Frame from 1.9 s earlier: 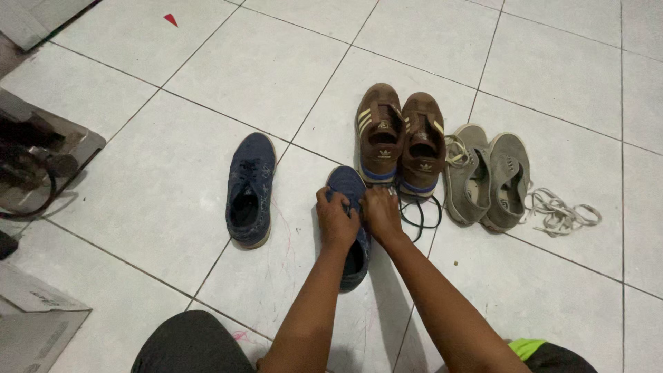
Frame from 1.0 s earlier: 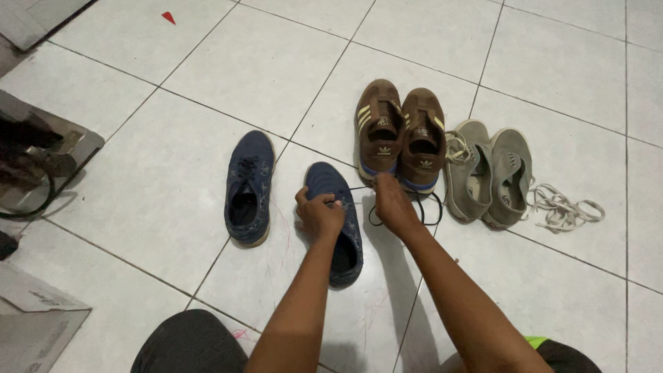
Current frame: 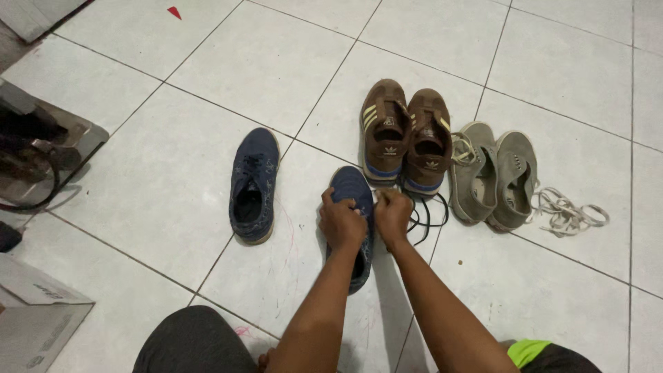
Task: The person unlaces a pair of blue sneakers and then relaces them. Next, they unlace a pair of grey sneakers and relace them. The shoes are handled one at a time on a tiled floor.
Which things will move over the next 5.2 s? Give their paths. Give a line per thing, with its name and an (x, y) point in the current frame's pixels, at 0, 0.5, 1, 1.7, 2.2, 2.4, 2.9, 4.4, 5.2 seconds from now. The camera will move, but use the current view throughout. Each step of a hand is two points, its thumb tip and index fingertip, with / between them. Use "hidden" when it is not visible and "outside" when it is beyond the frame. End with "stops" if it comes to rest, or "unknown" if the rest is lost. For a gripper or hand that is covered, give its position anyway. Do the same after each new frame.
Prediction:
blue sneaker: (350, 228) (341, 222) (328, 180) (319, 148) (326, 152) stops
blue sneaker: (254, 185) (254, 185) (254, 185) (254, 185) (259, 184) (264, 184) (295, 211) (315, 223) (318, 224)
dark navy shoelace: (423, 213) (409, 213) stops
dark navy shoelace: (253, 164) (253, 164) (253, 164) (253, 164) (253, 164) (253, 164) (253, 164) (287, 218) (288, 221)
left hand: (358, 213)/(356, 206) (344, 200)/(332, 177) (330, 202)/(304, 170) (285, 158)/(282, 133) (253, 192)/(243, 169) (260, 196)/(247, 173) (285, 229)/(281, 206) (321, 226)/(316, 217) (311, 220)/(314, 207)
right hand: (379, 191)/(378, 189) (356, 206)/(365, 187) (349, 194)/(345, 167) (316, 150)/(318, 132) (265, 198)/(266, 168) (274, 197)/(271, 169) (312, 220)/(303, 203) (332, 218)/(331, 206) (332, 220)/(336, 209)

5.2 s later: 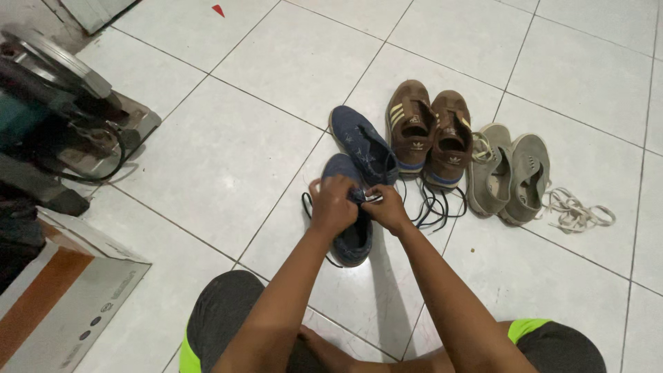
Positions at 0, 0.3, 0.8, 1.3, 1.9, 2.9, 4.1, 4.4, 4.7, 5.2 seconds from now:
dark navy shoelace: (323, 201) (324, 203) (340, 187) (321, 202) (330, 198) (334, 187) (331, 187) (338, 184) (343, 183) (336, 184)
left hand: (345, 201)/(349, 189) (354, 196)/(354, 194) (338, 189)/(337, 170) (355, 193)/(353, 191) (338, 189)/(317, 161) (344, 206)/(337, 200) (340, 200)/(338, 199) (338, 201)/(336, 199) (336, 199)/(335, 198) (345, 195)/(345, 190)
right hand: (362, 205)/(366, 195) (362, 205)/(367, 195) (363, 204)/(369, 197) (363, 202)/(368, 198) (374, 201)/(366, 186) (368, 186)/(367, 168) (352, 202)/(345, 179) (348, 199)/(349, 199) (369, 180)/(370, 182) (360, 193)/(370, 173)

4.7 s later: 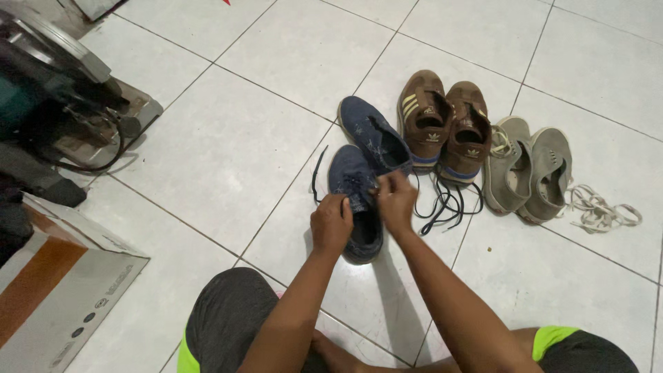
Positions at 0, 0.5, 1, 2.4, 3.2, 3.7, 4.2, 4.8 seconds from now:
dark navy shoelace: (354, 183) (347, 184) (337, 187) (340, 180) (328, 179) (314, 192) (313, 186) (323, 191)
left hand: (347, 200)/(346, 198) (357, 196)/(356, 190) (322, 190)/(327, 191) (335, 183)/(319, 159) (322, 178)/(316, 173) (364, 200)/(361, 195) (352, 194)/(318, 167) (346, 205)/(339, 193)
right hand: (381, 180)/(382, 182) (372, 194)/(383, 173) (374, 198)/(376, 194) (376, 200)/(377, 191) (376, 199)/(375, 189) (374, 198)/(375, 192) (375, 202)/(368, 182) (386, 172)/(383, 180)

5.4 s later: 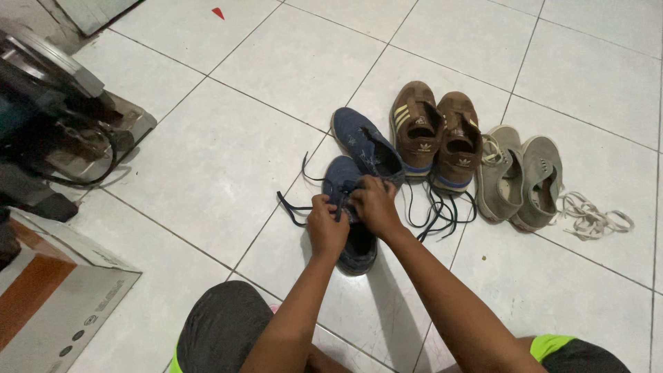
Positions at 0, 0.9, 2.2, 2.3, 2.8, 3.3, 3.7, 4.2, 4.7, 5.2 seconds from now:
dark navy shoelace: (315, 198) (332, 200) (339, 202) (309, 208) (314, 207) (314, 210) (313, 211) (324, 186) (311, 206) (305, 200)
left hand: (343, 211)/(328, 198) (343, 212)/(331, 199) (350, 217)/(336, 194) (351, 205)/(344, 184) (338, 192)/(337, 191) (353, 192)/(351, 180) (354, 195)/(355, 193) (321, 184)/(313, 172) (350, 190)/(350, 190) (344, 192)/(343, 181)
right hand: (352, 202)/(352, 199) (360, 190)/(359, 189) (381, 177)/(389, 175) (373, 183)/(389, 169) (360, 206)/(368, 199) (368, 199)/(367, 199) (366, 198)/(368, 200) (367, 198)/(369, 194) stops

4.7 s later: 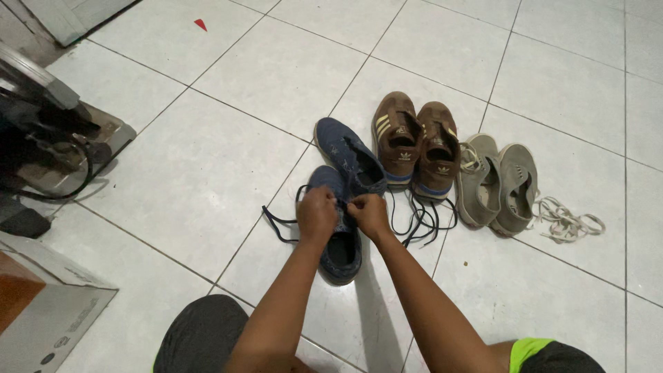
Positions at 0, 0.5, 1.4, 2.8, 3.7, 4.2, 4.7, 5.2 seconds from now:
dark navy shoelace: (292, 214) (285, 209) (292, 210) (301, 201) (305, 199) (311, 191) stops
left hand: (331, 197)/(331, 198) (324, 200)/(323, 189) (338, 199)/(328, 194) (321, 207)/(313, 200) (326, 211)/(312, 196) (324, 209)/(317, 202) stops
right hand: (349, 205)/(352, 202) (349, 205)/(353, 201) (348, 205)/(351, 201) (362, 174)/(364, 181) (336, 187)/(339, 188) (353, 185)/(348, 166) (337, 194)/(337, 188) (338, 192)/(336, 183)

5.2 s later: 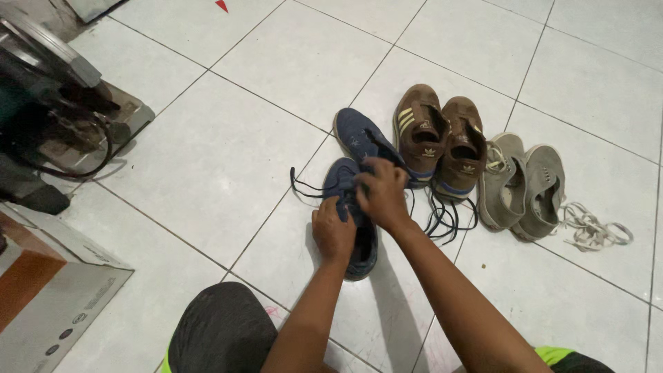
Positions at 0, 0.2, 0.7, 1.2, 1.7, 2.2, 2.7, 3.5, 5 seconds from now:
dark navy shoelace: (335, 190) (335, 189) (348, 192) (350, 193) (325, 191) (323, 193) (318, 190) (310, 191) (306, 190)
left hand: (346, 209)/(336, 198) (345, 209)/(336, 198) (344, 206)/(335, 197) (341, 209)/(335, 197) (351, 193)/(349, 192) (317, 189)/(323, 189) (351, 191)/(350, 188) (357, 198)/(354, 185) (329, 180)/(328, 180)
right hand: (360, 190)/(358, 182) (349, 204)/(350, 199) (360, 198)/(363, 192) (374, 192)/(378, 190) (354, 198)/(363, 195) (360, 198)/(364, 193) stops

